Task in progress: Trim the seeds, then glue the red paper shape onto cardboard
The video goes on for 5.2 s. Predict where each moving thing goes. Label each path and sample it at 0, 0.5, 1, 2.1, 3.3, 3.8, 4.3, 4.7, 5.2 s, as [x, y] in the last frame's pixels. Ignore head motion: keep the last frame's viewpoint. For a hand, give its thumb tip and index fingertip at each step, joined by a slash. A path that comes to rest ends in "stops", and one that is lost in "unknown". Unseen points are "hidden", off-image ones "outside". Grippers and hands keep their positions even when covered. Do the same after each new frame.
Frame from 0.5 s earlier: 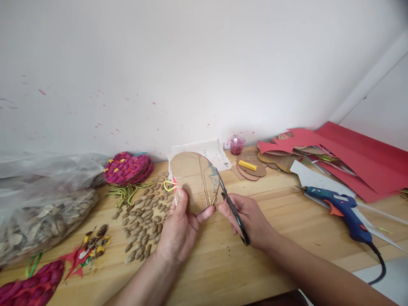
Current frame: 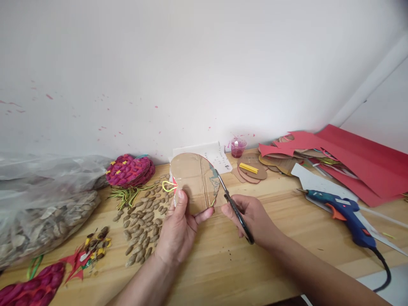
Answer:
rounded cardboard cutout with yellow loop: [194, 182] [201, 184] [201, 185] [202, 183] [207, 185] [210, 188] [210, 192] stops
black scissors: [233, 206] [237, 205] [237, 206] [239, 205] [243, 203] stops
left hand: [186, 189]/[188, 179] [192, 192]/[193, 182] [193, 192]/[194, 182] [193, 191]/[192, 181] [196, 191]/[196, 183] [197, 194]/[198, 185] [198, 195]/[198, 187] stops
right hand: [220, 211]/[237, 217] [221, 207]/[235, 214] [222, 207]/[238, 215] [223, 207]/[242, 213] [226, 202]/[245, 209] [228, 203]/[246, 209] [229, 204]/[245, 208] [229, 204]/[244, 208] [230, 205]/[249, 209]

